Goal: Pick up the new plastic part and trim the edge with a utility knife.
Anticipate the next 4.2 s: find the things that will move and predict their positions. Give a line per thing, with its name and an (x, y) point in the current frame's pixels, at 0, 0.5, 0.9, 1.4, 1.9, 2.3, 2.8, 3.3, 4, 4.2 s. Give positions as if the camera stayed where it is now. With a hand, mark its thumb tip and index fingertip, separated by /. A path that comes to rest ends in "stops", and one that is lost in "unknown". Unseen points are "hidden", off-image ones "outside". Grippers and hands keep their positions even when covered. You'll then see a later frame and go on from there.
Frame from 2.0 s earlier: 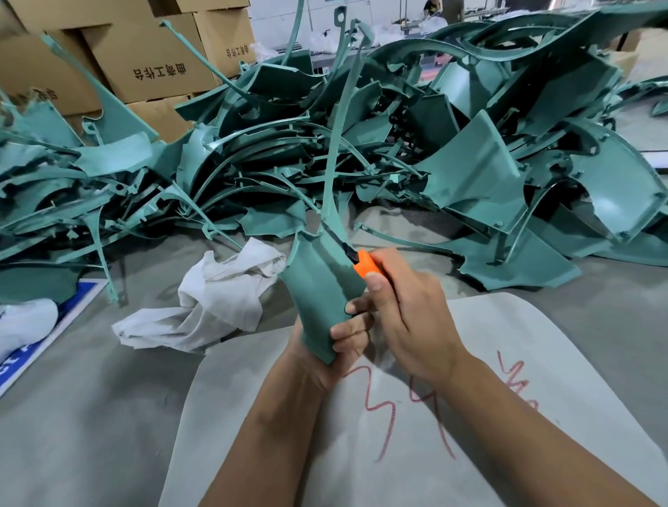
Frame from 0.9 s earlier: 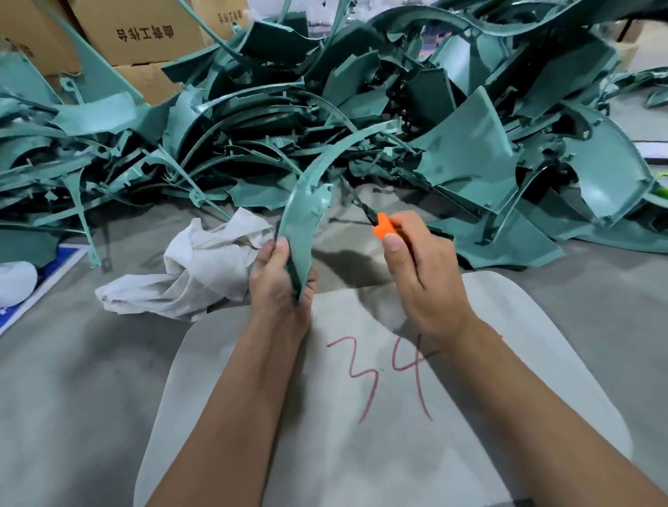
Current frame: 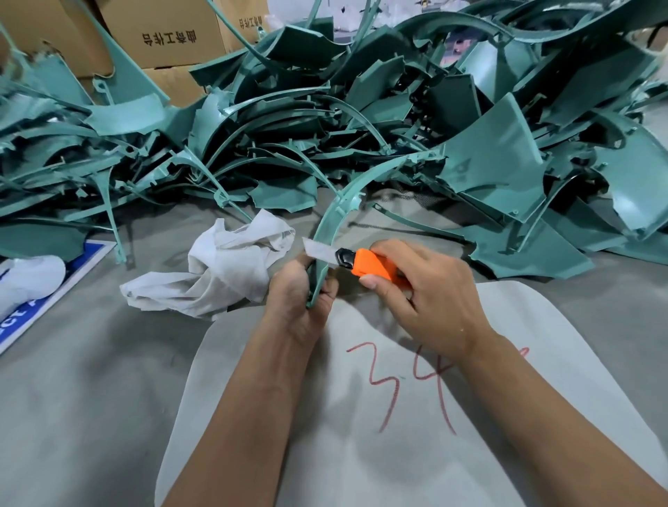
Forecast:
green curved plastic part: (328, 230) (316, 234) (319, 236) (322, 226) (308, 202) (299, 195) (302, 204) (302, 205) (289, 200) (283, 199)
orange utility knife: (373, 266) (390, 255) (391, 254) (441, 218) (419, 233) (416, 251) (409, 256) (409, 257) (405, 256) (399, 268)
left hand: (319, 253)/(321, 251) (309, 251)/(312, 249) (313, 254)/(315, 251) (312, 235)/(314, 234) (312, 229)/(303, 204) (309, 229)/(292, 195) (296, 231)/(290, 200) (293, 230)/(288, 199) (282, 228)/(274, 198) (279, 227)/(271, 198)
right hand: (368, 269)/(373, 255) (381, 260)/(385, 246) (383, 256)/(390, 241) (439, 220)/(439, 219) (432, 229)/(407, 237) (429, 240)/(404, 250) (415, 245)/(417, 275) (410, 245)/(418, 273) (408, 247)/(417, 277) (394, 257)/(406, 285)

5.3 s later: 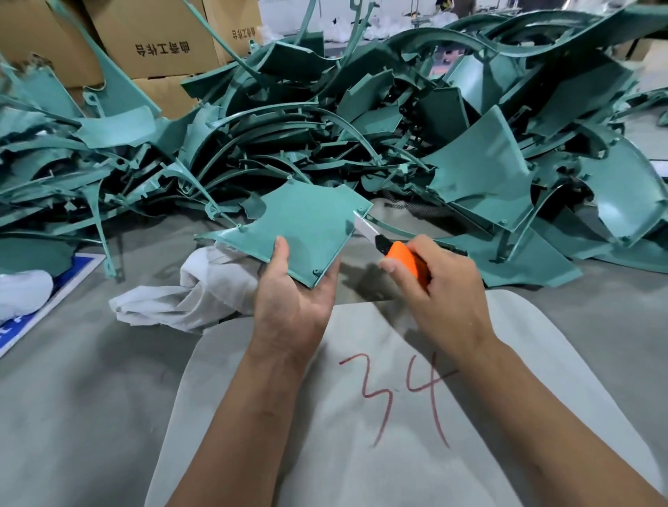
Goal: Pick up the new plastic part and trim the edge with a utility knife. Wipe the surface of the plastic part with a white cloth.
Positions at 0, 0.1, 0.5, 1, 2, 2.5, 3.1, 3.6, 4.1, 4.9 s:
green curved plastic part: (301, 223) (301, 221) (310, 222) (305, 223) (215, 188) (200, 198) (324, 229) (349, 227) (322, 217) (368, 245)
orange utility knife: (403, 258) (394, 268) (384, 278) (416, 257) (501, 297) stops
white cloth: (200, 291) (200, 291) (200, 291) (200, 291) (200, 291) (269, 255) (406, 261) (416, 275) (412, 260) (452, 244)
left hand: (281, 235)/(296, 225) (284, 235)/(302, 225) (288, 242)/(312, 227) (285, 238)/(294, 226) (200, 224)/(212, 196) (190, 248)/(201, 212) (334, 254)/(327, 237) (356, 262)/(350, 235) (336, 246)/(317, 230) (382, 278)/(380, 253)
right hand: (385, 259)/(399, 267) (373, 271)/(390, 275) (366, 281)/(383, 279) (389, 258)/(412, 266) (298, 299)/(309, 274) (277, 268)/(278, 277) (414, 272)/(399, 248) (402, 269)/(398, 251) (392, 257)/(401, 251) (426, 242)/(438, 237)

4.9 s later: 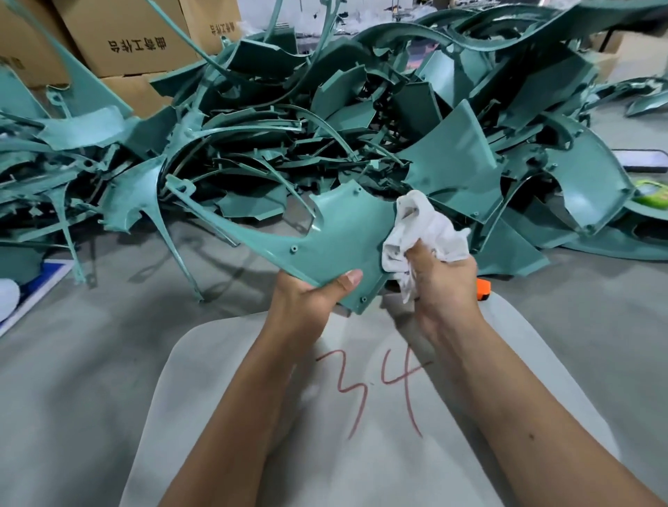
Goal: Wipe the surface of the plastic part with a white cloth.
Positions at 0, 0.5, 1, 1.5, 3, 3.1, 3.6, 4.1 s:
green curved plastic part: (339, 240) (314, 237) (298, 222) (292, 221) (329, 241) (329, 244) (329, 240) (340, 247)
white cloth: (420, 237) (381, 245) (369, 244) (385, 242) (379, 254) (382, 257) (455, 219) (464, 207)
left hand: (354, 273)/(351, 248) (308, 251)/(308, 240) (326, 248)/(320, 229) (313, 252)/(306, 223) (280, 230)/(294, 258) (285, 230)/(295, 259) (285, 235)/(307, 256) (296, 239)/(318, 264)
right hand: (398, 236)/(408, 231) (376, 256)/(374, 258) (357, 252)/(359, 253) (367, 232)/(364, 237) (354, 246)/(358, 256) (352, 252)/(373, 272) (449, 202)/(436, 201) (462, 195)/(445, 192)

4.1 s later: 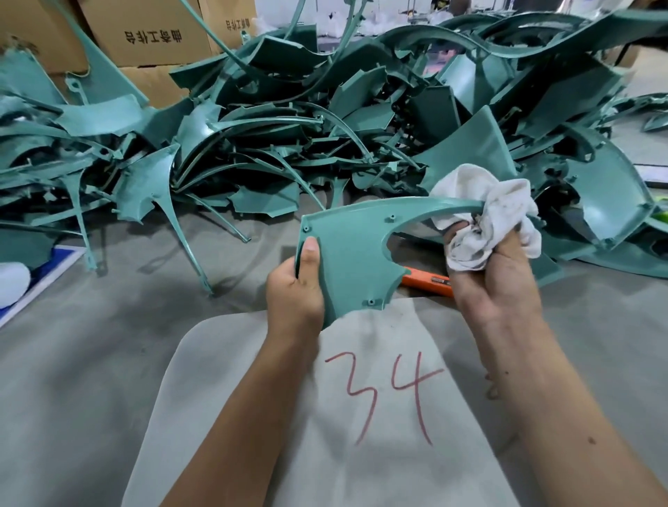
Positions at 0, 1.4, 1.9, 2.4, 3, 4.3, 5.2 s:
green curved plastic part: (355, 249) (360, 269) (363, 271) (312, 238) (379, 282) (359, 248) (329, 239)
white cloth: (486, 214) (407, 253) (421, 245) (386, 258) (432, 244) (436, 256) (378, 281)
left hand: (311, 238)/(331, 265) (339, 247)/(333, 276) (343, 248)/(331, 269) (279, 244)/(292, 260) (366, 278)/(362, 257) (340, 257)/(336, 243) (316, 254)/(304, 242)
right hand: (482, 202)/(466, 198) (395, 237)/(392, 256) (409, 239)/(407, 263) (373, 248)/(371, 270) (435, 222)/(432, 268) (429, 260)/(412, 257) (375, 247)/(384, 291)

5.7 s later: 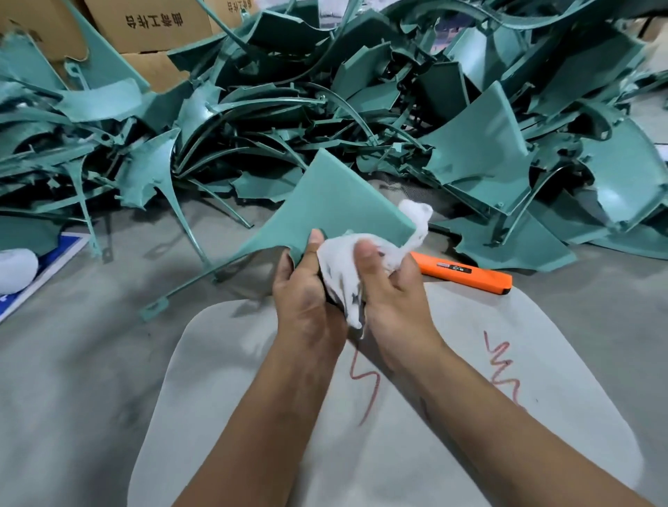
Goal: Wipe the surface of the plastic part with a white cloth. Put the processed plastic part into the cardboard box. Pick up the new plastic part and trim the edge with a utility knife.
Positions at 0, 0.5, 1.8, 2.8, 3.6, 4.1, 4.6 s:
green curved plastic part: (326, 209) (294, 211) outside hidden hidden hidden hidden
white cloth: (360, 261) (397, 233) hidden (313, 350) (388, 233) (359, 208) (367, 274)
green curved plastic part: (481, 148) (481, 148) (481, 148) (481, 148) (481, 148) (516, 122) (337, 208)
left hand: (322, 231)/(320, 228) (270, 219)/(265, 210) outside outside (393, 244)/(394, 240) (387, 222)/(377, 220) (269, 184)/(340, 190)
right hand: (358, 232)/(343, 234) (365, 255)/(398, 241) outside outside (485, 206)/(527, 189) (542, 135)/(548, 155) (410, 232)/(403, 246)

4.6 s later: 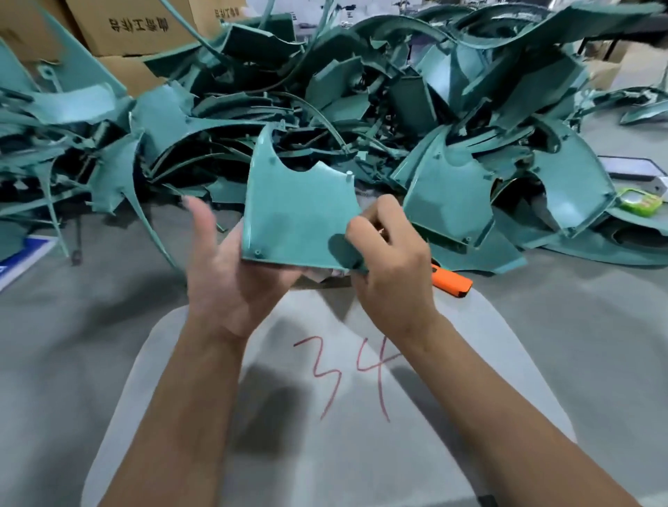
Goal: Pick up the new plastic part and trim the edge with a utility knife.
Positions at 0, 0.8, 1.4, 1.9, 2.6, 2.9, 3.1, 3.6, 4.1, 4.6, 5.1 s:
orange utility knife: (447, 279) (400, 241) (397, 227) (398, 224) (349, 266) (347, 261) (352, 258) (370, 240) (364, 247) (377, 239) (376, 235)
green curved plastic part: (300, 212) (277, 224) (268, 224) (264, 223) (275, 242) (279, 243) (284, 241) (288, 242) (288, 243) (287, 246) (288, 251)
left hand: (229, 188)/(304, 195) (256, 236)/(257, 218) (244, 234)/(249, 218) (239, 231)/(242, 217) (244, 232)/(244, 202) (253, 234)/(261, 204) (263, 236)/(273, 208) (264, 235)/(274, 210) (269, 237)/(279, 214) (263, 236)/(273, 210) (265, 244)/(272, 204)
right hand: (369, 235)/(361, 248) (385, 238)/(402, 224) (371, 222)/(380, 198) (375, 220)/(388, 199) (333, 254)/(355, 275) (333, 251)/(353, 268) (333, 250)/(355, 261) (346, 229)/(372, 245) (342, 240)/(370, 257) (353, 230)/(375, 244) (378, 226)/(373, 260)

